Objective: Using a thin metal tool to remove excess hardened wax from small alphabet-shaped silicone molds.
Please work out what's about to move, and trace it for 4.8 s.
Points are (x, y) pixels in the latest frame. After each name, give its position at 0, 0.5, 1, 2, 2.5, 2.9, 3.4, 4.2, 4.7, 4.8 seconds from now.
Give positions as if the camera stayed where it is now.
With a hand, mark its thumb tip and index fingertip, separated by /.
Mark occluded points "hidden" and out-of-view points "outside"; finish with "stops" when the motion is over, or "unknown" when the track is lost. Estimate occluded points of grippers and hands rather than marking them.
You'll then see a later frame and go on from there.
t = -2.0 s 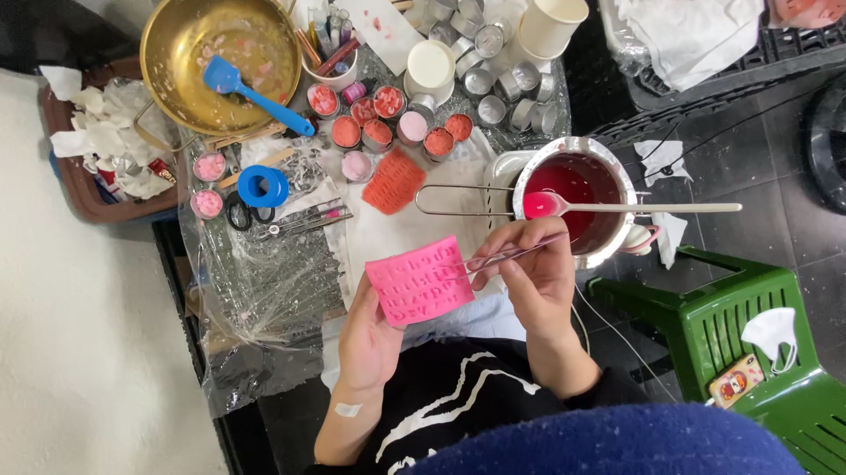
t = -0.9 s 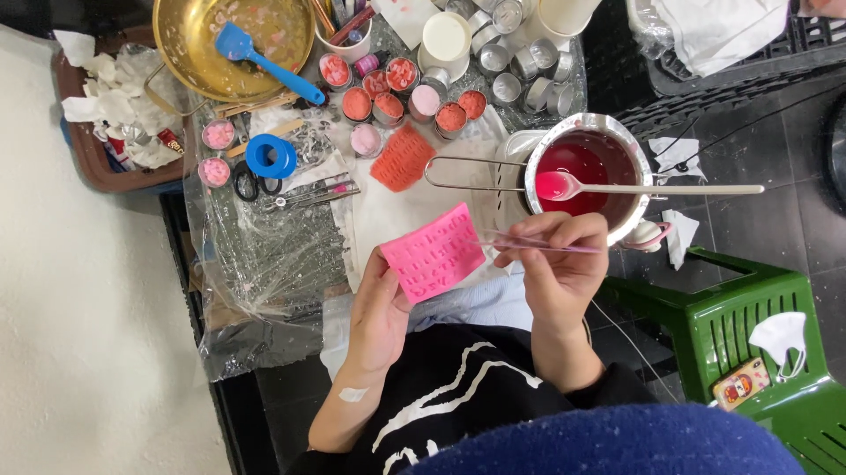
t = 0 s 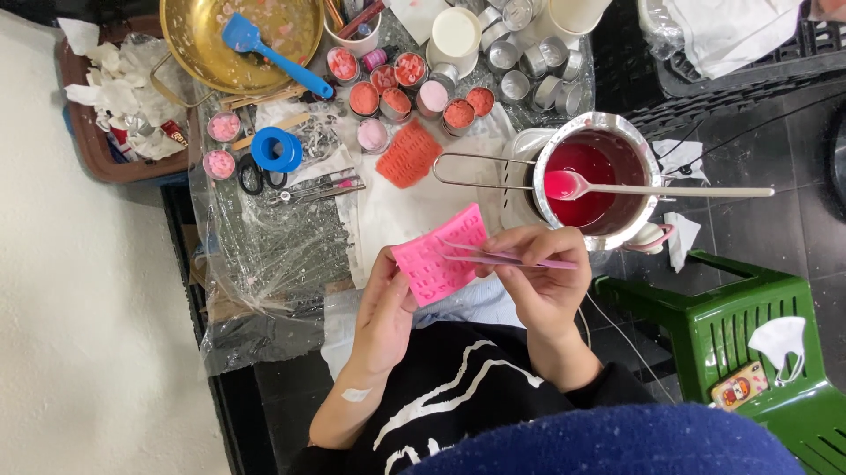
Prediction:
pink metal tweezers: (510, 260) (508, 259) (514, 260) (526, 251) (518, 259) (532, 256) (513, 263) (529, 258) stops
right hand: (502, 265)/(533, 252) (498, 266)/(529, 251) (506, 265)/(535, 254) (520, 252)/(550, 242) (511, 260)/(538, 251) (527, 257)/(555, 246) (510, 267)/(534, 258) (524, 262)/(553, 251) stops

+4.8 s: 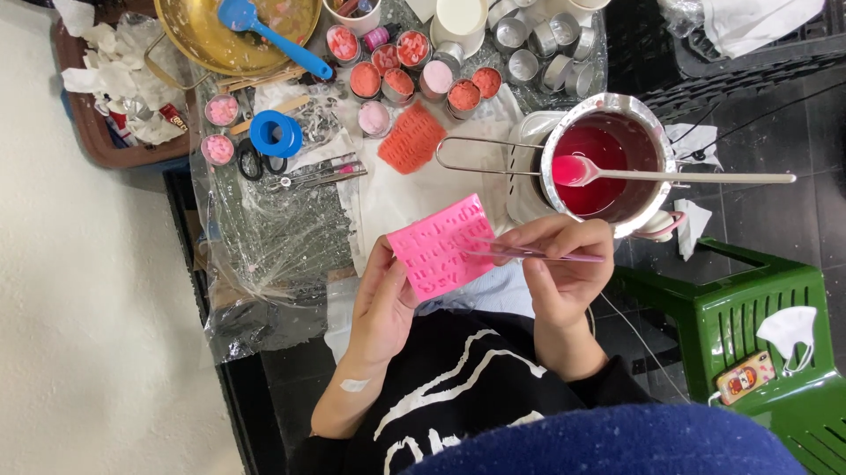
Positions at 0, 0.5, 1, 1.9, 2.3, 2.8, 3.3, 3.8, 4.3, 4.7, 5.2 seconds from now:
pink silicone alphabet mold: (442, 247) (439, 242) (432, 242) stops
pink metal tweezers: (534, 252) (551, 242) (555, 243) (538, 270) (542, 273) (523, 277) (525, 272) (529, 266) (527, 269) (529, 273) (554, 262)
left hand: (397, 263)/(410, 235) (395, 261)/(406, 231) (380, 254)/(393, 227) (375, 259)/(385, 223) (373, 259)/(382, 222) (375, 259)/(383, 226) stops
right hand: (529, 254)/(558, 244) (548, 243)/(574, 233) (562, 247)/(588, 232) (534, 274)/(563, 258) (539, 279)/(568, 261) (517, 280)/(542, 266) (521, 274)/(545, 262) (522, 266)/(547, 257) (523, 270)/(546, 259) (522, 274)/(547, 262) (557, 265)/(582, 248)

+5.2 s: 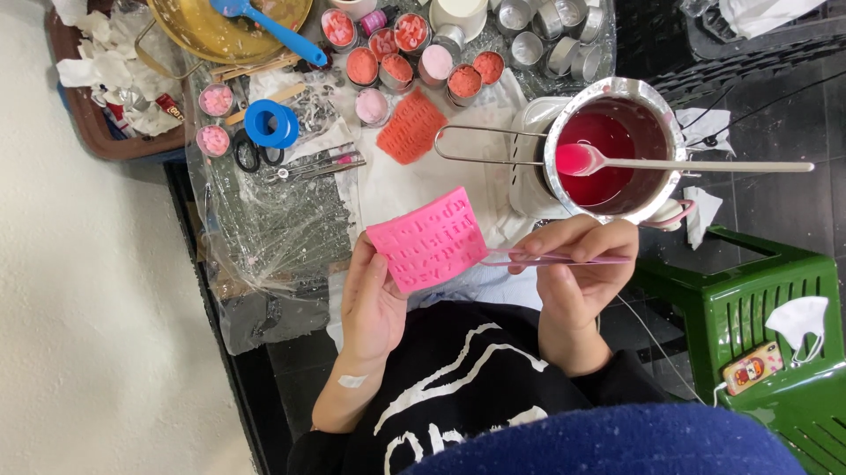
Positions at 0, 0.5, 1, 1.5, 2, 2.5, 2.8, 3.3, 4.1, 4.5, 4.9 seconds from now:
pink metal tweezers: (555, 260) (540, 270) (518, 272) (520, 273) (523, 270) (547, 254) (541, 255) (546, 252) (576, 240) (568, 250) (560, 254)
right hand: (558, 263)/(583, 246) (536, 272)/(566, 262) (513, 273)/(542, 264) (514, 275)/(542, 264) (518, 272)/(545, 261) (544, 256)/(574, 244) (539, 253)/(568, 244) (544, 252)/(571, 242) (586, 239)/(614, 232) (577, 254)/(604, 238) (563, 260)/(593, 241)

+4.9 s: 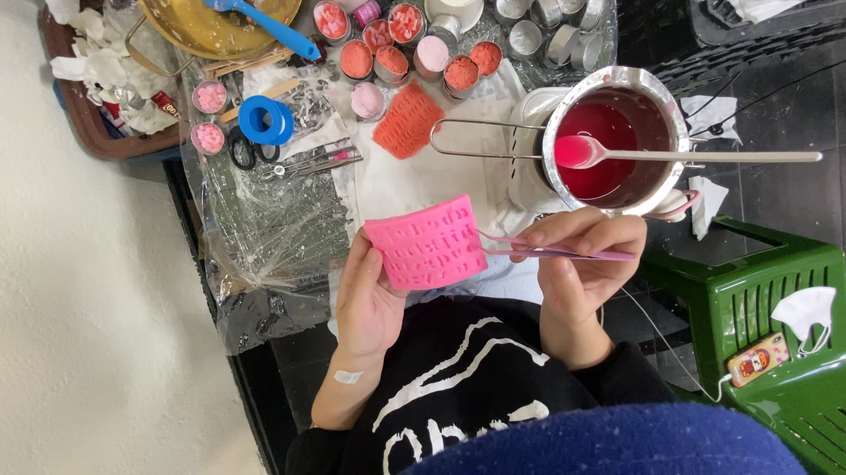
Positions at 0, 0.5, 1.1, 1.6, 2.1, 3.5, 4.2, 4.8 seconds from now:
pink metal tweezers: (556, 251) (561, 251) (553, 254) (509, 271) (504, 271) (511, 255) (505, 252) (515, 257)
left hand: (372, 253)/(385, 215) (370, 253)/(383, 218) (379, 255)/(391, 221) (384, 259)/(393, 227) (386, 259)/(396, 229) (389, 260)/(401, 238) stops
right hand: (559, 257)/(590, 238) (568, 257)/(596, 239) (556, 262)/(582, 243) (506, 274)/(530, 264) (504, 273)/(525, 264) (512, 260)/(537, 246) (504, 257)/(528, 244) (517, 262)/(537, 246)

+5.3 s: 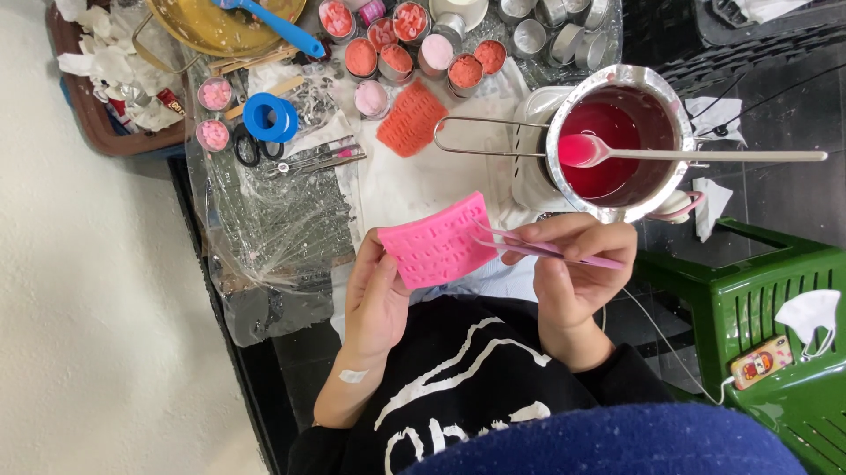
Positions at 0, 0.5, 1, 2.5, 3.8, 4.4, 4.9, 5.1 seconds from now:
pink silicone alphabet mold: (438, 243) (435, 245) (436, 248) (400, 196) (553, 175) (566, 177) stops
pink metal tweezers: (549, 251) (548, 243) (541, 245) hidden (480, 162) stops
long white plastic spoon: (691, 154) (691, 154) (691, 154) (691, 154) (767, 221) (773, 218) (789, 228) (792, 229)
left hand: (387, 257)/(400, 231) (383, 256)/(394, 227) (385, 259)/(397, 238) (338, 200)/(364, 174) (516, 182)/(532, 138) (531, 185)/(543, 125) stops
right hand: (551, 252)/(576, 244) (552, 244)/(581, 237) (540, 248)/(568, 238) (745, 295)/(770, 284) outside/(802, 249) outside/(800, 247) outside/(808, 268) outside/(812, 270)

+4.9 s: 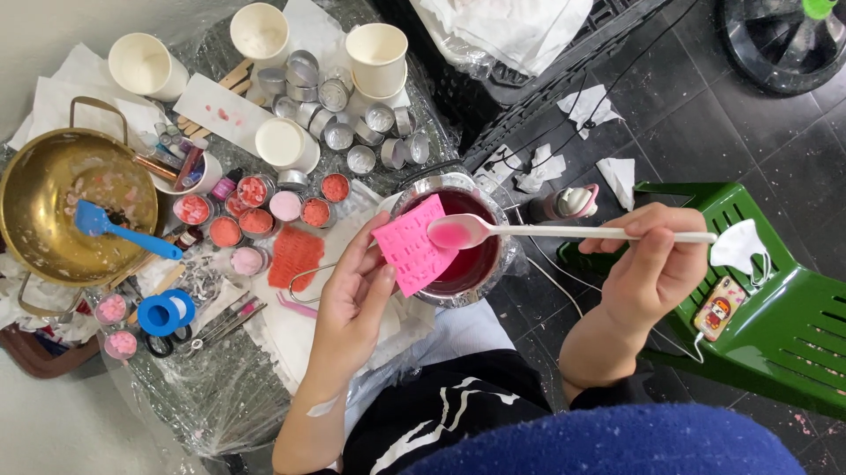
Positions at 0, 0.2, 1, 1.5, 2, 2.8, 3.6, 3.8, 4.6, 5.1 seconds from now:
long white plastic spoon: (571, 231) (573, 232) (542, 233) (551, 231) (588, 215) (582, 218) (588, 220) (590, 220) (598, 226) (604, 229)
left hand: (393, 270)/(381, 215) (391, 270)/(383, 217) (378, 274)/(374, 235) (374, 271)/(367, 229) (372, 268)/(360, 219) (387, 271)/(377, 226) stops
right hand: (666, 231)/(640, 232) (670, 232)/(643, 233) (592, 226)/(576, 226) (625, 208)/(604, 217) (697, 197)/(658, 207) (689, 203)/(655, 210) (697, 207)/(661, 212) (698, 207)/(664, 214) (709, 216)/(675, 220) (717, 220)/(685, 214)

